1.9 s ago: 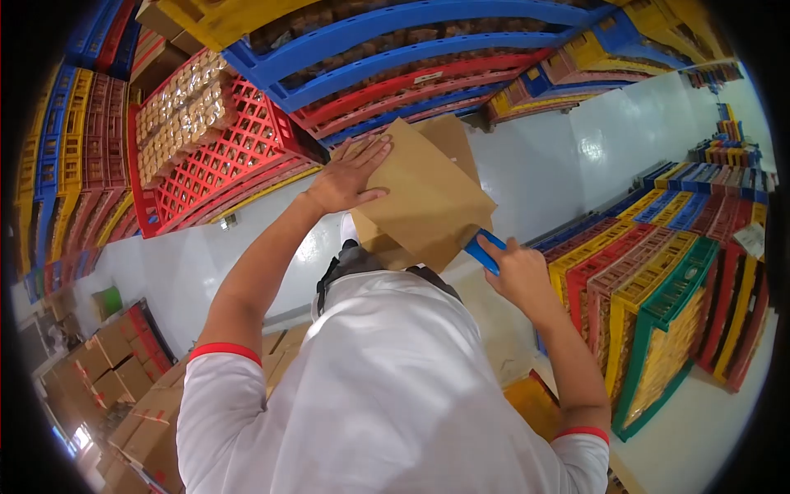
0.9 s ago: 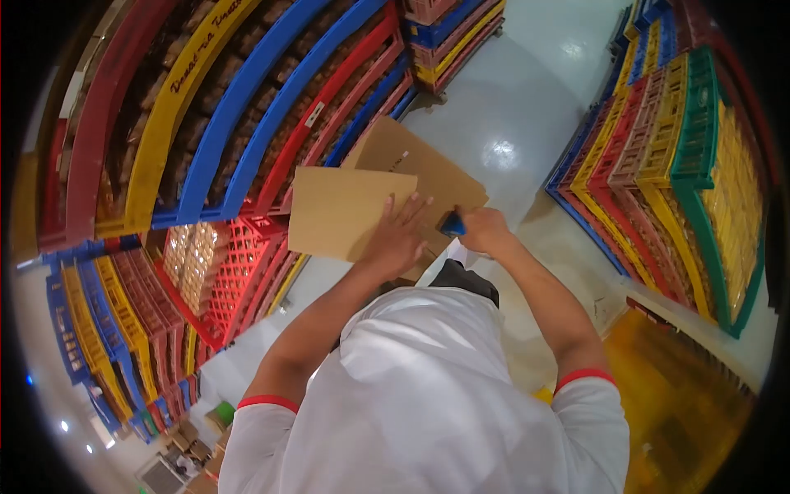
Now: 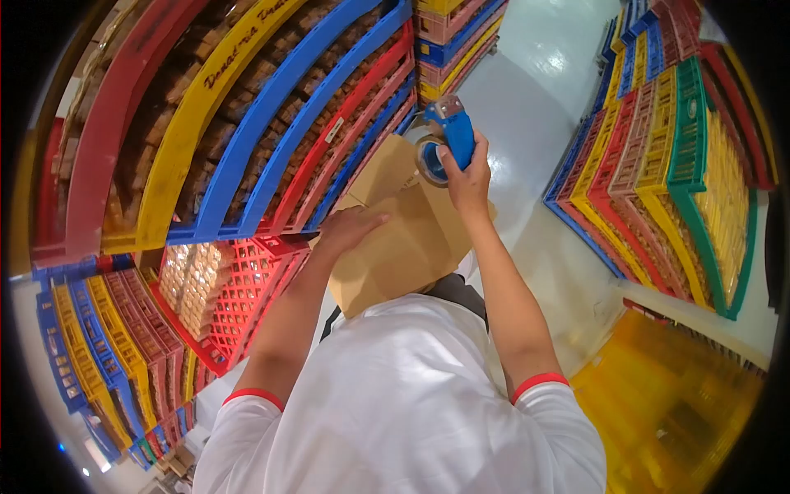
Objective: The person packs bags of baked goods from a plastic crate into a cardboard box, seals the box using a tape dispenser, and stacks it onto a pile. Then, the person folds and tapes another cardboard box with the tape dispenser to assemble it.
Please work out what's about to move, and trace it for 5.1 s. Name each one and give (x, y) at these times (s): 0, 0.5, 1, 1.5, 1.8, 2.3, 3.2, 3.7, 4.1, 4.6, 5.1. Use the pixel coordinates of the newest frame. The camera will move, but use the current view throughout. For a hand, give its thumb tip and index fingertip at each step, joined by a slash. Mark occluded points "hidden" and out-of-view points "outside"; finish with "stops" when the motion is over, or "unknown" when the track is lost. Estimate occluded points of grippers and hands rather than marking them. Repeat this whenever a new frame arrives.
blue tape dispenser: (447, 142) (454, 186) (473, 251) (432, 219) (417, 201) (417, 201) (459, 242) (479, 242) (433, 173) (414, 223) (435, 176)
brown cardboard box: (393, 253) (391, 236) (370, 248) (380, 247) (378, 242) (379, 242) (378, 236) (383, 228) (383, 228) (383, 236) (389, 226)
left hand: (385, 218)/(362, 221) (350, 214)/(351, 217) (382, 212)/(386, 203) (386, 165)/(385, 164) (380, 158)/(378, 153) (371, 150)/(386, 153) (446, 228)/(445, 187) (440, 229)/(449, 183) (441, 230)/(450, 183) (368, 180)/(369, 179) (386, 180)/(389, 169)
right hand: (442, 145)/(459, 134) (451, 210)/(478, 177) (461, 265)/(496, 234) (441, 243)/(443, 200) (423, 225)/(421, 181) (424, 228)/(420, 184) (463, 262)/(462, 232) (489, 242)/(487, 239) (432, 171)/(432, 178) (428, 234)/(435, 199) (431, 171)/(437, 167)

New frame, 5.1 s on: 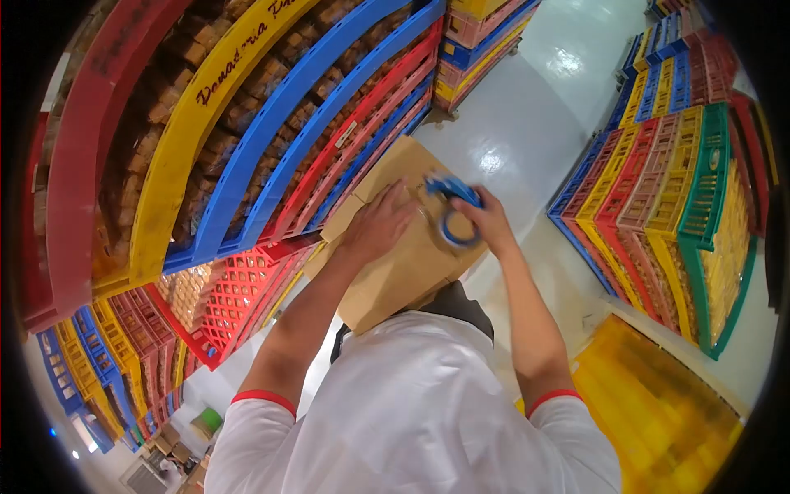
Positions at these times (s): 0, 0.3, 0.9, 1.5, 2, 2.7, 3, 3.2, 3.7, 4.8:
blue tape dispenser: (457, 207) (420, 163) (503, 262) (454, 230) (477, 263) (455, 229) (458, 232) (480, 282) (490, 293) (492, 186)
brown cardboard box: (405, 259) (401, 263) (390, 265) (396, 268) (397, 271) (405, 267) (409, 271) (408, 273) (411, 266) (415, 259)
left hand: (406, 210)/(409, 196) (403, 198)/(397, 200) (425, 232)/(419, 198) (353, 290)/(340, 283) (446, 206)/(445, 208) (422, 176)/(425, 175) (448, 173)/(451, 191) (450, 177)/(447, 188) (472, 254)/(485, 216) (449, 228)/(448, 190)
right hand: (454, 203)/(459, 196) (426, 156)/(426, 160) (514, 258)/(498, 262) (465, 224)/(453, 226) (470, 289)/(493, 249) (457, 258)/(465, 216) (456, 255)/(461, 214) (476, 304)/(487, 267) (488, 313)/(496, 283) (483, 188)/(496, 181)

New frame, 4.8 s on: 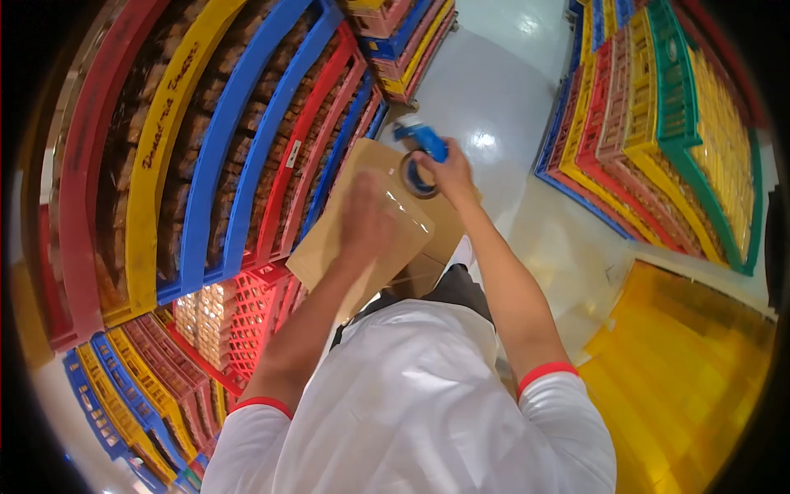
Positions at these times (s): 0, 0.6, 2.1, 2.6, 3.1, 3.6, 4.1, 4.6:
blue tape dispenser: (422, 154) (325, 147) (464, 185) (483, 211) (443, 241) (469, 241) (399, 234) (401, 281)
brown cardboard box: (360, 245) (375, 254) (377, 251) (365, 201) (382, 229) (379, 235) (390, 231) (397, 227)
left hand: (388, 207)/(372, 172) (350, 196)/(353, 199) (311, 241)/(303, 227) (322, 285)/(327, 266) (359, 271)/(341, 258) (302, 262)/(308, 246) (368, 257)/(362, 222) (331, 217)/(325, 215)
right hand: (409, 159)/(427, 149) (337, 162)/(342, 130) (464, 194)/(439, 192) (478, 227)/(454, 219) (440, 250)/(440, 246) (469, 253)/(454, 249) (406, 242)/(407, 233) (405, 285)/(405, 266)

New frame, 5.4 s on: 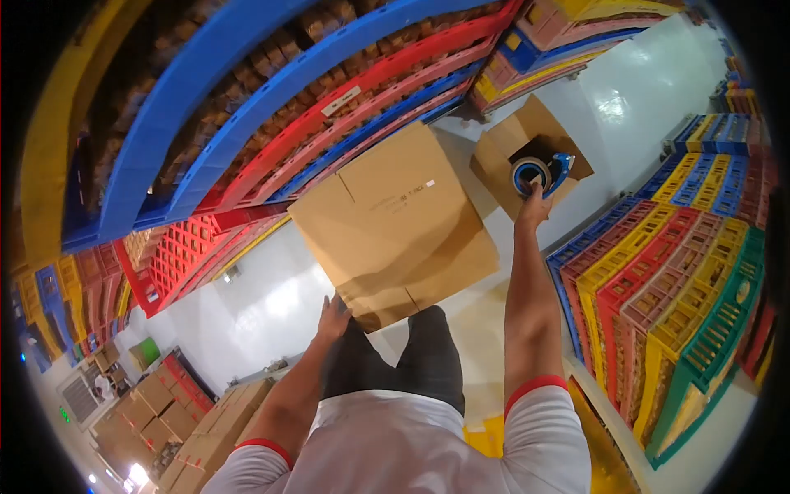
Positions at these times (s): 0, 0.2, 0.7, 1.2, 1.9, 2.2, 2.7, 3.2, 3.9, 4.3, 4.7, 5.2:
blue tape dispenser: (541, 175) (508, 179) (460, 208) (487, 201) (458, 289) (465, 238) (477, 325) (382, 283) (352, 290) (359, 284) (444, 324) (440, 304)
brown cardboard box: (528, 154) (503, 183) stops
brown cardboard box: (393, 226) (398, 213) (410, 222) (403, 305) (328, 454) (321, 440) (274, 441) (279, 487) (330, 456) (362, 448) (304, 370) (306, 348)
left hand: (353, 310)/(336, 293) (366, 309)/(350, 291) (382, 314)/(370, 283) (392, 354)/(418, 329) (322, 310)/(362, 300) (338, 334)/(368, 316) (304, 341)/(298, 336) (324, 389)/(320, 379) (259, 317)/(229, 271) (298, 360)/(299, 329) (356, 290)/(356, 241) (322, 257)/(301, 216)
right hand: (538, 182)/(538, 177) (506, 186)/(506, 181) (464, 216)/(474, 204) (491, 214)/(499, 221) (481, 320)/(465, 280) (472, 265)/(492, 264) (502, 341)/(486, 307) (389, 305)/(428, 259) (353, 312)/(384, 272) (379, 298)/(388, 247) (455, 368)/(486, 295) (448, 323)/(452, 299)

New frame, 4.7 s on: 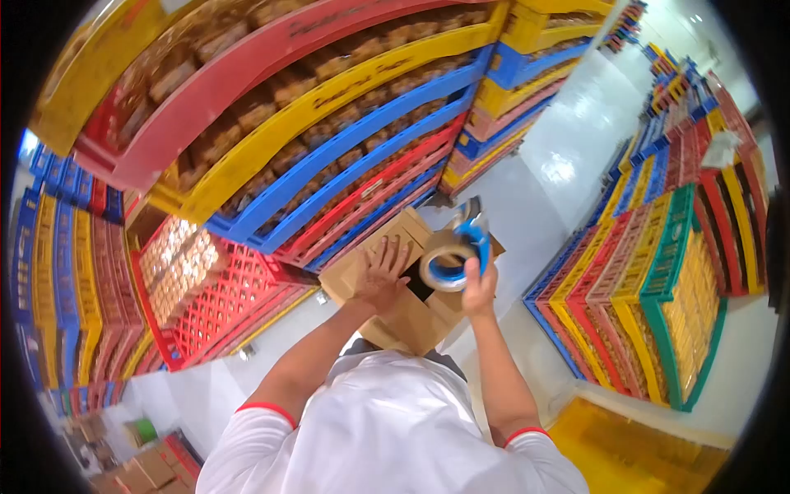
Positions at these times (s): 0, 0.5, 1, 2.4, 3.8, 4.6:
blue tape dispenser: (457, 251) (451, 276) (448, 262) (472, 256) (430, 303) (371, 263)
left hand: (403, 279)/(404, 246) (383, 262)/(368, 241) (405, 295)/(395, 258) (395, 273)/(370, 240) (405, 293)/(411, 295) (353, 241)/(342, 242)
right hand: (466, 259)/(471, 242) (458, 278)/(456, 278) (457, 263)/(452, 262) (478, 250)/(486, 233) (435, 321)/(432, 295) (374, 280)/(369, 251)

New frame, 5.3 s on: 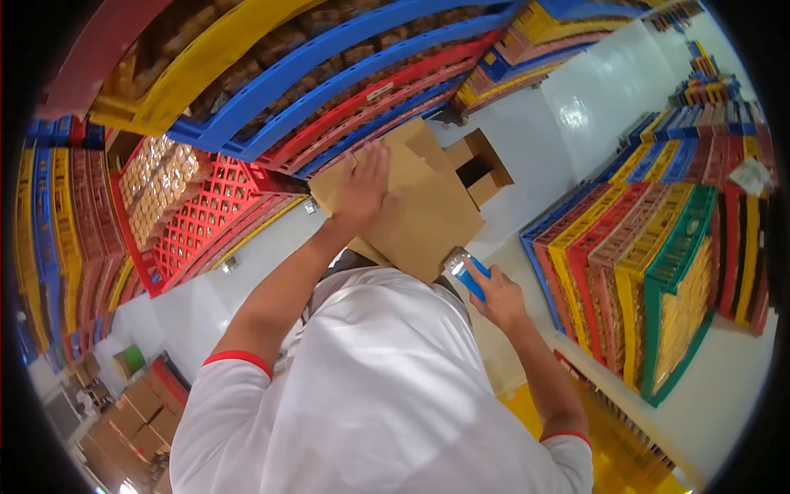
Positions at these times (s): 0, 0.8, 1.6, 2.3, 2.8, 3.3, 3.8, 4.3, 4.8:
blue tape dispenser: (468, 273) (465, 261) (462, 255) (470, 156) (468, 240) (481, 245) (449, 204) (445, 197) (454, 220)
brown cardboard box: (405, 212) (411, 204) (408, 214) (394, 234) (377, 212) (393, 202) (378, 215) stops
left hand: (398, 191)/(384, 152) (439, 265)/(466, 239) (450, 206)/(433, 175) (427, 201)/(404, 192) (384, 165)/(362, 169) (468, 200)/(474, 213) (427, 139)/(423, 143) (413, 132)/(418, 136) (436, 139)/(432, 148)
right hand: (476, 294)/(471, 262) (467, 280)/(464, 253) (474, 251)/(468, 252) (464, 168)/(491, 149) (462, 246)/(498, 237) (465, 253)/(510, 235) (444, 226)/(461, 188) (439, 220)/(456, 180) (446, 241)/(462, 206)

